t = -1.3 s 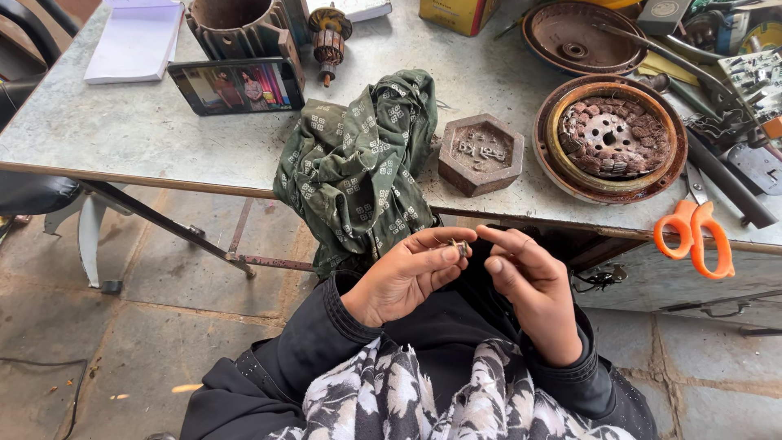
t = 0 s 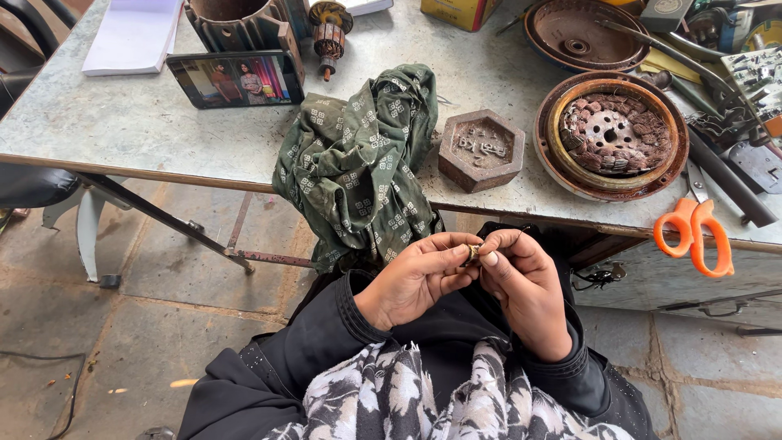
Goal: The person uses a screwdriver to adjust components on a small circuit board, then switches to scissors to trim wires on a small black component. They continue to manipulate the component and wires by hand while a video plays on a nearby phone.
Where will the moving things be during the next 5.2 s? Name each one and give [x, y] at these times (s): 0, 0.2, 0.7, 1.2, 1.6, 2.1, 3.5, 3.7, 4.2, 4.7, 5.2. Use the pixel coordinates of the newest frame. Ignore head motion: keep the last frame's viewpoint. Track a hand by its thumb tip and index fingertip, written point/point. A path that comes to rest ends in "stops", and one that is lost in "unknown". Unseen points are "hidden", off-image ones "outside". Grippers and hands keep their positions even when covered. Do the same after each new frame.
small black component with copper wire: [472, 254] [469, 256] [473, 258] [475, 254] [473, 254] [464, 248] [455, 252] [452, 250] [465, 262] [467, 256] [474, 263]
left hand: [458, 247]/[478, 242] [455, 247]/[474, 245] [462, 261]/[475, 245] [465, 274]/[471, 241] [474, 282]/[474, 247] [463, 262]/[469, 232] [464, 270]/[468, 240] [460, 267]/[462, 240] [466, 281]/[471, 261] [463, 271]/[476, 249] [467, 271]/[475, 261]
right hand: [493, 254]/[487, 249] [499, 253]/[488, 241] [486, 262]/[489, 257] [497, 252]/[499, 248] [489, 258]/[492, 246] [472, 271]/[473, 256] [496, 254]/[497, 246] [478, 261]/[482, 247] [488, 257]/[495, 255] [503, 260]/[502, 248] [505, 259]/[502, 257]

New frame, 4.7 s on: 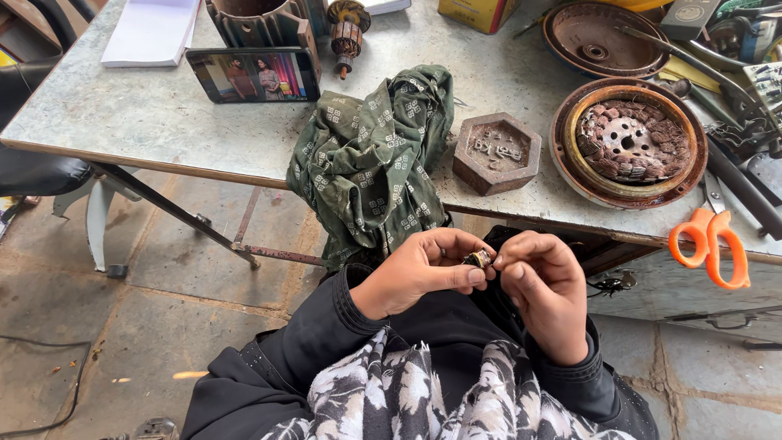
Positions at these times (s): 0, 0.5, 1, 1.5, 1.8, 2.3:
small black component with copper wire: [478, 259] [485, 266] [488, 273] [486, 269] [482, 273] [465, 235]
left hand: [474, 274]/[487, 253] [478, 274]/[486, 265] [484, 286]/[487, 270] [488, 285]/[493, 267] [481, 287]/[492, 269] [461, 241]/[472, 224]
right hand: [515, 265]/[514, 252] [516, 264]/[514, 262] [537, 251]/[531, 248] [546, 253]/[543, 249] [529, 245]/[523, 236] [483, 264]/[480, 238]

